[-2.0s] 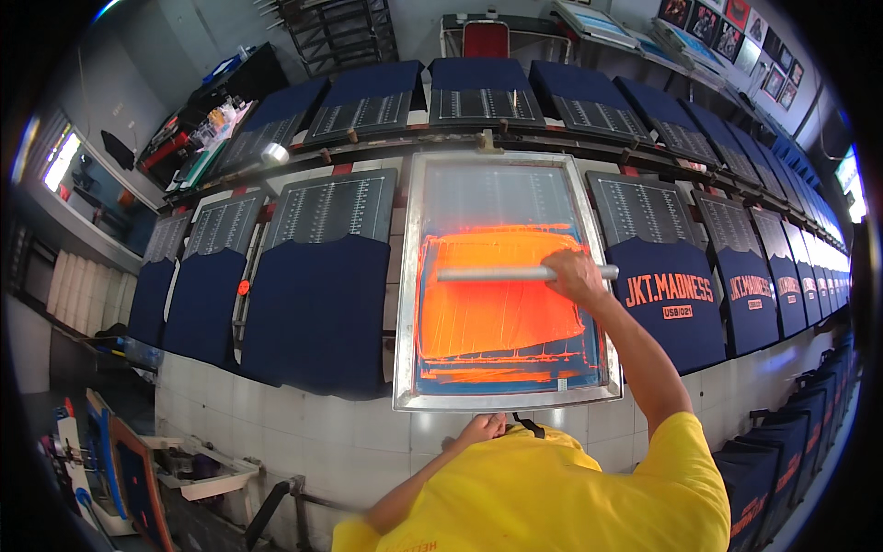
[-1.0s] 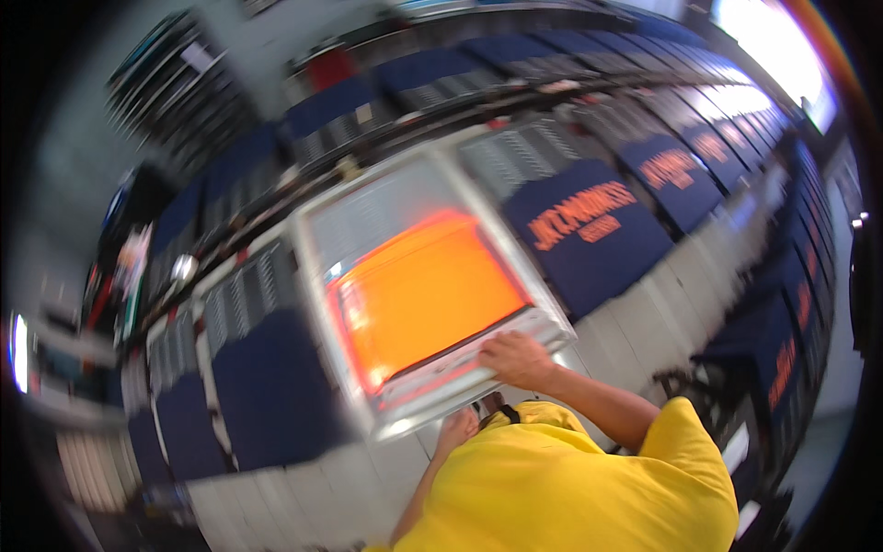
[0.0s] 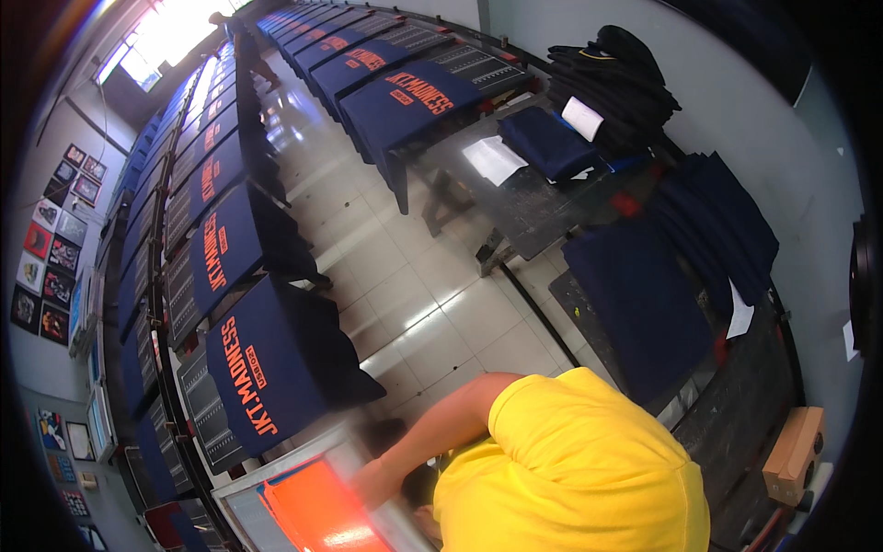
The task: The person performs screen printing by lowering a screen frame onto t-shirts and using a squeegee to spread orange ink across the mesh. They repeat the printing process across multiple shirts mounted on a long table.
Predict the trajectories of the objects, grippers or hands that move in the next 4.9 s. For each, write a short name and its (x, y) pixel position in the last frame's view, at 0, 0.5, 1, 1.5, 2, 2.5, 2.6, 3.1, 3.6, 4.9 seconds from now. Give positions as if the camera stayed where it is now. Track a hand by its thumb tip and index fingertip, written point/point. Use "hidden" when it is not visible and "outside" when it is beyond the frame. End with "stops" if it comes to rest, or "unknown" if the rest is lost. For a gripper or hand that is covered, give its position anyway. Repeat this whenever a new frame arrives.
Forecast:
aluminium screen printing frame: (310, 508) (329, 521) (331, 516) (334, 507) (338, 509) (330, 519) stops
metal-handled squeegee: (379, 513) (381, 502) (389, 503) (389, 503) (389, 503) (389, 503) (394, 503) (361, 507) (393, 497) (364, 522)
left hand: (409, 501)/(415, 493) (434, 503)/(441, 495) outside outside outside outside (450, 551)/outside outside (440, 550)/(422, 551) outside
right hand: (398, 502)/(374, 500) (367, 499)/(351, 487) (324, 417)/(316, 416) (325, 411)/(321, 411) (326, 413)/(325, 413) (352, 438)/(325, 442) (369, 434)/(337, 450) (326, 449)/(318, 449) (350, 438)/(341, 447) (320, 463)/(311, 474)

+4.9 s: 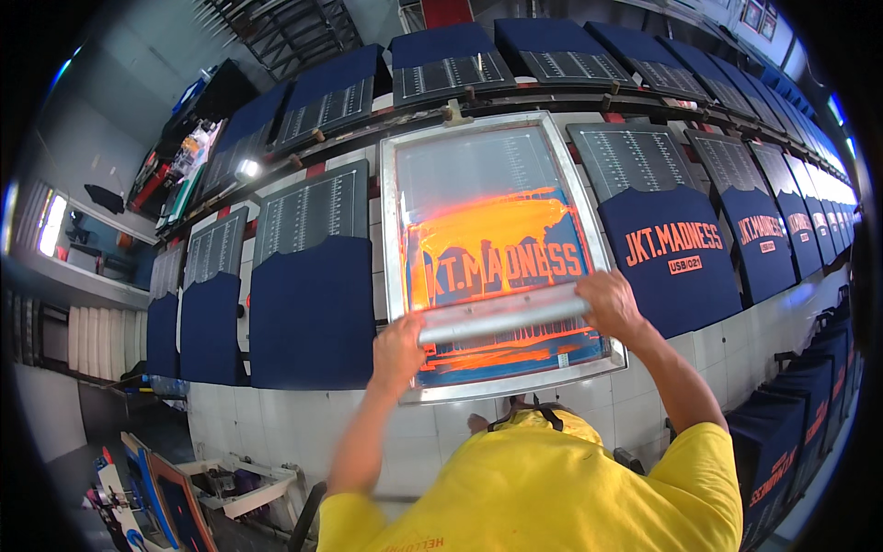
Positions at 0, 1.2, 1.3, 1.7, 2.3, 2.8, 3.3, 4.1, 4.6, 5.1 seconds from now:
metal-handled squeegee: (502, 319) (484, 243) (488, 257) (517, 367) (504, 286) (493, 255) (505, 371) (484, 243) (486, 234) (511, 357)
left hand: (411, 337)/(420, 323) (397, 259)/(406, 247) (402, 275)/(411, 262) (430, 382)/(439, 368) (421, 301)/(430, 285) (410, 278)/(419, 263) (423, 379)/(429, 372) (401, 255)/(410, 242) (394, 258)/(400, 248) (425, 373)/(433, 361)
right hand: (589, 307)/(583, 295) (562, 239)/(561, 234) (570, 254)/(569, 248) (605, 363)/(598, 347) (586, 274)/(582, 262) (575, 246)/(573, 237) (593, 363)/(586, 349) (562, 234)/(561, 224) (579, 226)/(577, 218) (596, 354)/(593, 343)

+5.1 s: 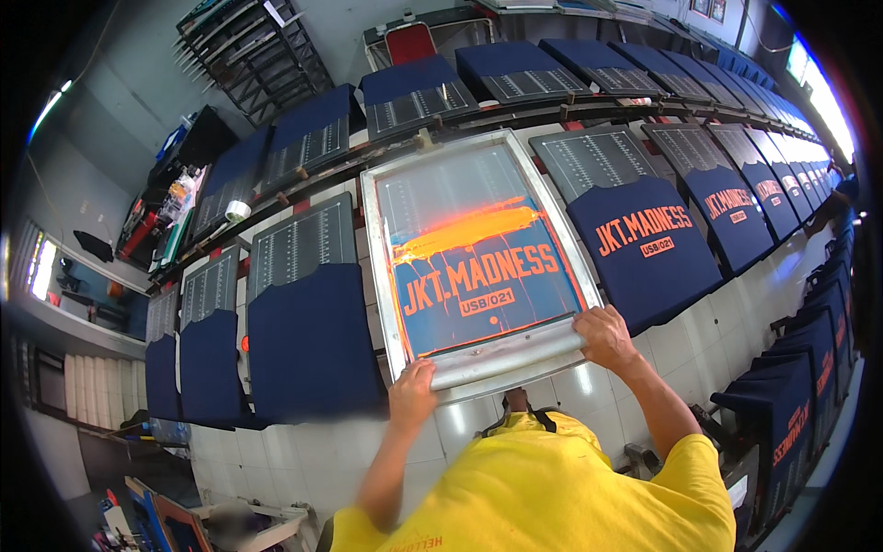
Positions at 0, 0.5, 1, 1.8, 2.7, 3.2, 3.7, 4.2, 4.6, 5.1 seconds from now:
aluminium screen printing frame: (473, 259) (473, 259) (473, 260) (472, 263) (471, 265) (360, 323) (303, 379) (291, 338) (307, 320) (311, 316)
metal-handled squeegee: (505, 359) (506, 367) (346, 403) stops
left hand: (424, 380)/(431, 367) (435, 402)/(440, 383) (404, 383)/(389, 368) (389, 369)/(392, 373) (379, 373)/(382, 370) (304, 451)/(310, 456) (283, 500)/(295, 499) (260, 460)/(267, 467) (260, 426)/(267, 429) (259, 399)/(267, 407)
right hand: (585, 341)/(579, 329) (571, 379)/(577, 342) (600, 312)/(601, 299) (596, 295)/(595, 295) (601, 295)/(598, 309) (506, 339)/(503, 343) (425, 367)/(428, 369) (408, 353)/(410, 356) (432, 356)/(433, 361) (428, 350)/(432, 360)

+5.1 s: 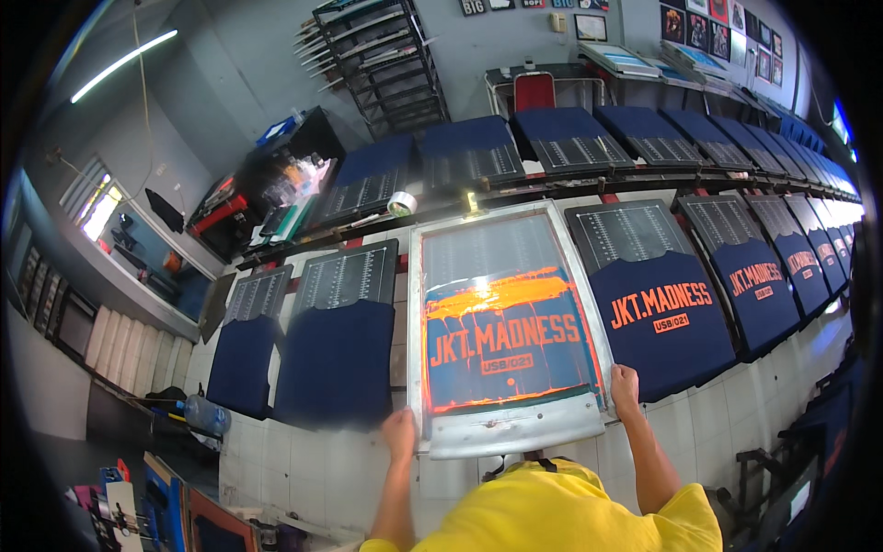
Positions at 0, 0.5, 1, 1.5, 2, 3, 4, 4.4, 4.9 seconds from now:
metal-handled squeegee: (515, 425) (515, 425) (515, 425) (515, 425) (507, 423) (509, 331) (505, 305) (517, 381) (503, 323)
left hand: (407, 408)/(411, 419) (404, 396)/(409, 406) (402, 400)/(405, 404) (405, 399)/(406, 405) (433, 441)/(445, 449) (511, 439)/(515, 458) stops
right hand: (615, 366)/(613, 378) (612, 362)/(609, 375) (609, 364)/(608, 375) (607, 363)/(606, 373) (543, 428)/(539, 403) (538, 335)/(531, 320) (533, 307)/(532, 299) (545, 381)/(544, 370) (527, 331)/(526, 319)

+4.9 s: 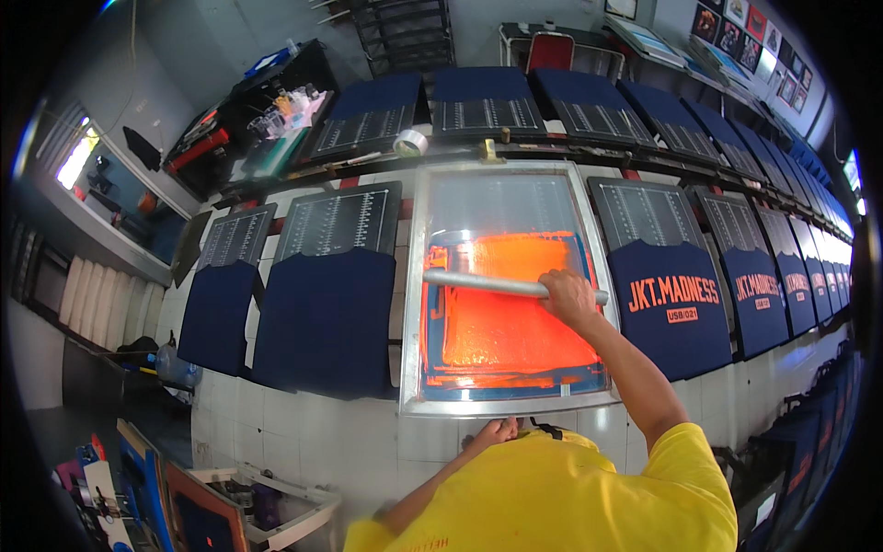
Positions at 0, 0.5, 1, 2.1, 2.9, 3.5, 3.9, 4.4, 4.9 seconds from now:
metal-handled squeegee: (513, 287) (507, 293) (519, 372) (521, 390) (521, 390) (521, 390) (524, 389) (524, 378) (522, 390)
left hand: (512, 416)/(511, 436) (515, 415)/(513, 435) (514, 415)/(511, 434) (476, 426)/(482, 426) (395, 374)/(393, 382) (397, 370)/(396, 378) (450, 421)/(450, 397) (443, 392)/(455, 377) (442, 399)/(455, 380)
right hand: (543, 301)/(544, 288) (538, 299)/(539, 290) (558, 378)/(554, 371) (608, 362)/(616, 347) (614, 353)/(612, 349) (614, 352)/(613, 347) (594, 410)/(593, 378) (598, 385)/(596, 367) (599, 395)/(599, 383)

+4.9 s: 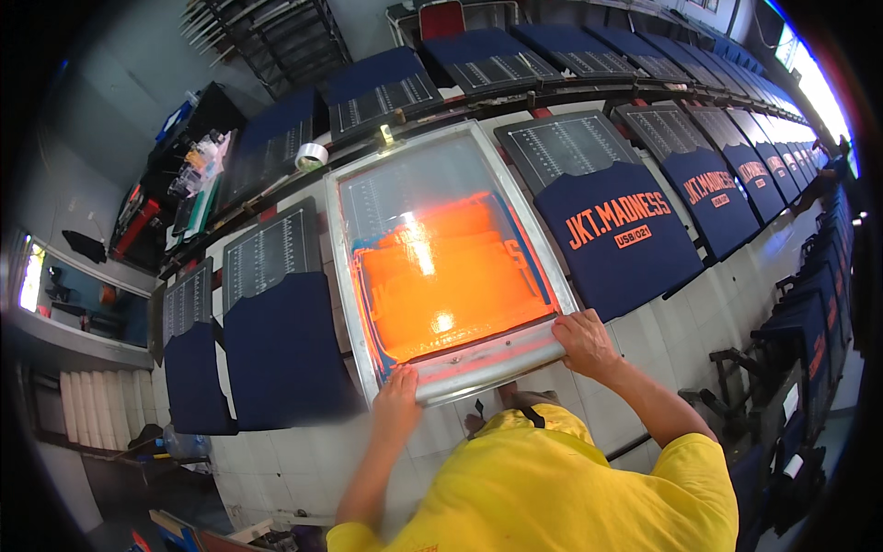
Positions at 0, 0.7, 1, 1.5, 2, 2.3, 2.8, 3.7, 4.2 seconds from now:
metal-handled squeegee: (483, 364) (448, 253) (445, 256) (472, 361) (439, 273) (431, 249) (478, 349) (446, 249) (464, 324)
left hand: (408, 395)/(413, 374) (383, 292)/(386, 274) (373, 288)/(378, 276) (395, 387)/(399, 371) (369, 305)/(375, 288) (361, 279)/(367, 265) (400, 380)/(406, 361) (387, 282)/(387, 270) (395, 357)/(398, 339)
right hand: (567, 345)/(561, 334) (524, 241)/(519, 231) (522, 241)/(517, 233) (552, 342)/(543, 330) (519, 264)/(509, 249) (508, 234)/(505, 227) (560, 333)/(550, 318) (522, 228)/(512, 217) (554, 300)/(539, 288)

